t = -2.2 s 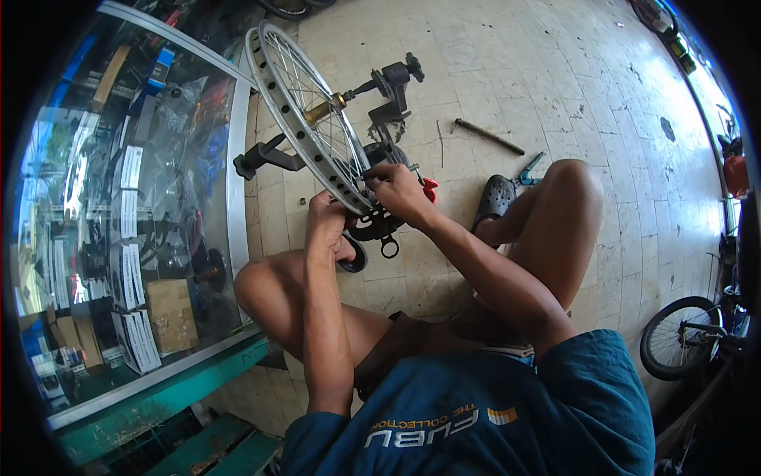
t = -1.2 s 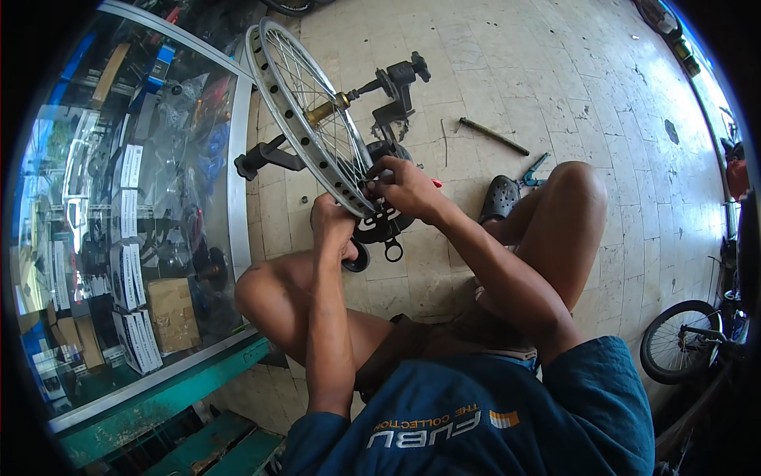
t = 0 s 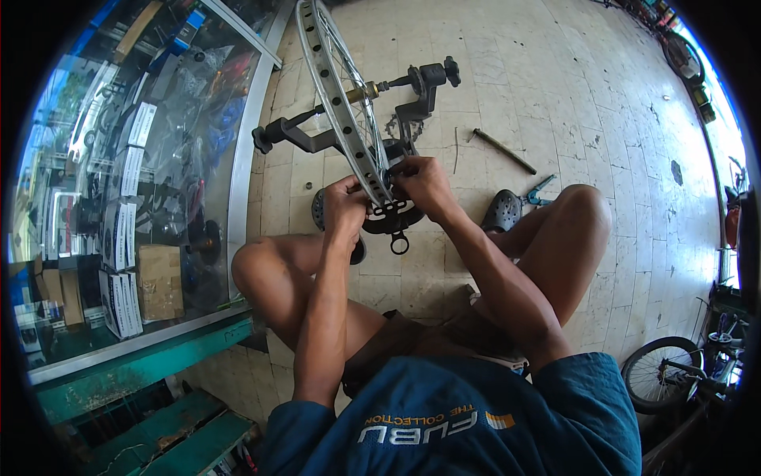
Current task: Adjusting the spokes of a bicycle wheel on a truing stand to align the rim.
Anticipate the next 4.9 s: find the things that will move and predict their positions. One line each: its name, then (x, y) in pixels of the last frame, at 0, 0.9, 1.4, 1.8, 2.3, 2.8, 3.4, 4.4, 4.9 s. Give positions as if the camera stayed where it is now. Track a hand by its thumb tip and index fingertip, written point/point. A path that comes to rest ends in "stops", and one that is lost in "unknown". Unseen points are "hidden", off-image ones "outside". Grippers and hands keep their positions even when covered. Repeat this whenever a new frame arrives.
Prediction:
silver spoked bicycle wheel: (354, 95) (353, 98) (350, 96) (348, 97) (343, 99) (344, 99) (340, 100) stops
small round metal spoke wrench: (391, 178) (388, 169) (387, 176) (382, 178) (379, 181) (380, 182) (373, 181) stops
left hand: (376, 184)/(376, 189) (375, 177)/(375, 181) (376, 178)/(378, 179) (370, 179)/(369, 186) (374, 187)/(369, 187) (374, 183)/(373, 188) (361, 185)/(365, 182) (365, 183)/(369, 171) (359, 194)/(359, 182)

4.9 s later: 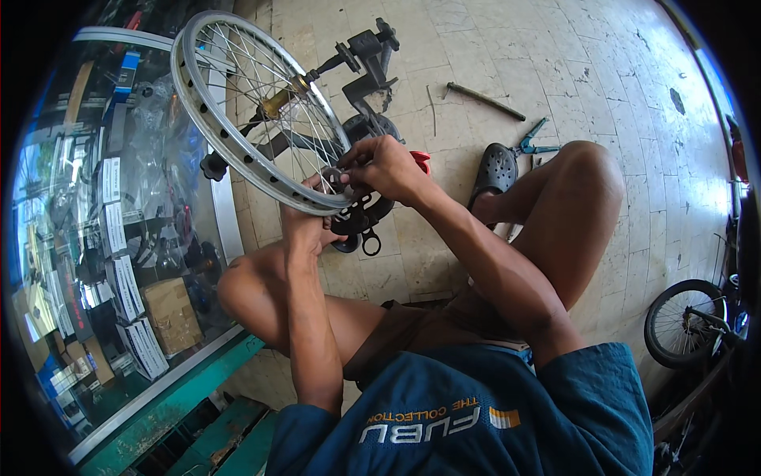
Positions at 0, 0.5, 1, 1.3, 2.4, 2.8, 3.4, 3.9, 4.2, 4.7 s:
silver spoked bicycle wheel: (277, 102) (278, 102) (278, 102) (275, 103) (282, 98) (287, 97) (285, 99) (299, 94) stops
small round metal spoke wrench: (333, 178) (339, 175) (338, 177) (340, 177) (351, 170) (356, 168) (350, 167) hidden hidden hidden
left hand: (326, 192)/(324, 177) (329, 190)/(328, 169) (338, 185)/(336, 169) (329, 187)/(325, 181) (340, 180)/(340, 182) (332, 183)/(340, 187) (330, 190)/(337, 172) (345, 175)/(351, 162) (338, 180)/(345, 169) (333, 180)/(336, 161)
right hand: (348, 178)/(345, 175) (354, 177)/(348, 171) (356, 170)/(351, 174) (354, 174)/(348, 172) (351, 171)/(350, 167) (352, 170)/(350, 171) (349, 167)/(353, 165) (352, 161)/(356, 154) (354, 163)/(352, 158) (360, 162)/(355, 159)

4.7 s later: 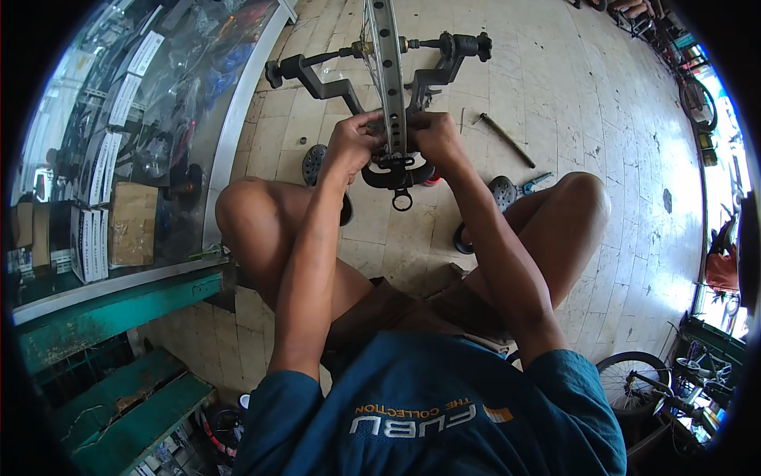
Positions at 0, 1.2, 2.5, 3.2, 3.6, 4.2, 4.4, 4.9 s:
silver spoked bicycle wheel: (384, 52) (381, 53) (362, 51) (356, 52) (353, 51) (388, 53) stops
small round metal spoke wrench: hidden (407, 132) (398, 130) (384, 137) (384, 139) (427, 108) (422, 108) (427, 113)
left hand: (379, 140)/(387, 125) (381, 138)/(388, 128) (372, 136)/(379, 128) (378, 147)/(369, 131) (377, 142)/(373, 132) (384, 131)/(389, 111) (382, 153)/(383, 135) (387, 151)/(378, 129)
right hand: (410, 135)/(403, 132) (407, 138)/(399, 135) (406, 128)/(402, 125) (396, 139)/(395, 137) (392, 143)/(390, 136) (433, 107)/(429, 111) (430, 109)/(427, 113) (436, 116)/(432, 119)

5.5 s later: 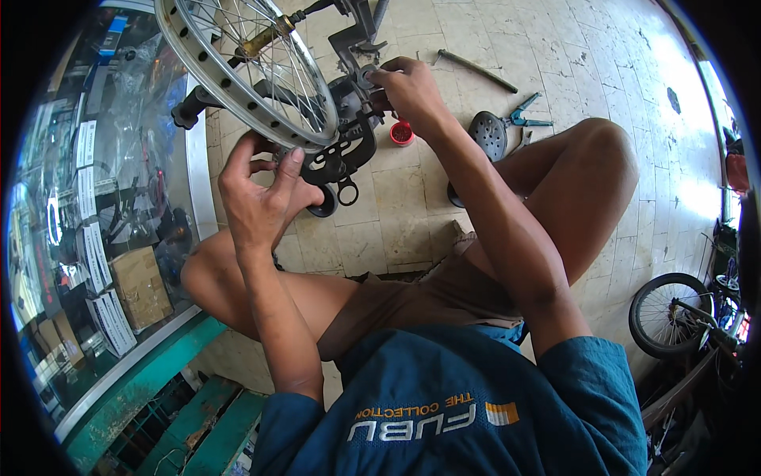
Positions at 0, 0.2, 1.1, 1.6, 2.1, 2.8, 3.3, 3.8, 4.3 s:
silver spoked bicycle wheel: (256, 45) (256, 46) (259, 46) (258, 45) (258, 44) (255, 45) (257, 39) (252, 41) (274, 36)
small round metal spoke wrench: (366, 77) (367, 79) (370, 81) (371, 80) (376, 78) (418, 111) (433, 136) (438, 140) (436, 141)
left hand: (297, 158)/(280, 134) (279, 148)/(250, 120) (310, 168)/(288, 142) (303, 165)/(279, 138) (296, 166)/(269, 138) (295, 164)/(262, 131) (297, 138)/(285, 115) (240, 119)/(236, 96) (301, 116)/(313, 122)
right hand: (373, 78)/(375, 84) (373, 79)/(376, 86) (374, 81)/(375, 88) (375, 78)/(376, 86) (379, 76)/(380, 82) (420, 104)/(422, 117) (436, 135)/(439, 142) stops

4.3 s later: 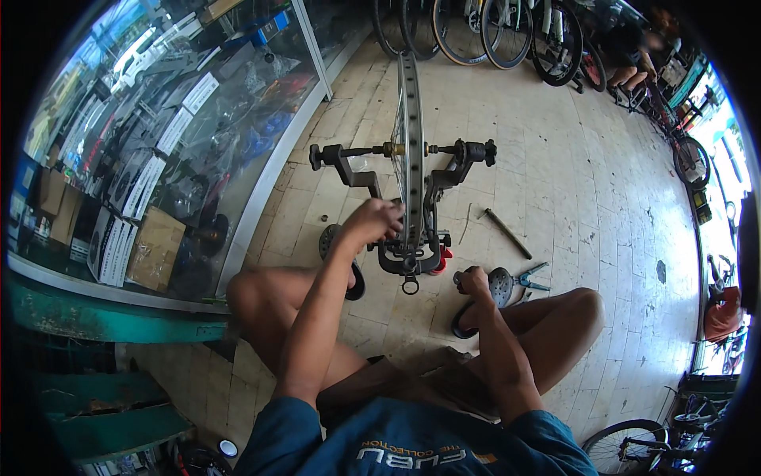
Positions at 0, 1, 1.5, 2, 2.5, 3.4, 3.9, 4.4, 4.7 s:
left hand: (397, 216)/(401, 225) (403, 192)/(403, 170) (403, 197)/(400, 171) (405, 198)/(399, 169) (411, 201)/(394, 165) (433, 211)/(393, 162) (431, 209)/(392, 163) (423, 201)/(390, 162) (425, 199)/(398, 165)
right hand: (461, 275)/(460, 281) (459, 278)/(460, 283) (459, 280)/(459, 286) (459, 281)/(459, 287) (457, 282)/(456, 287) (459, 268)/(459, 277) (459, 271)/(457, 279) (460, 246)/(454, 246) (445, 244)/(446, 239)

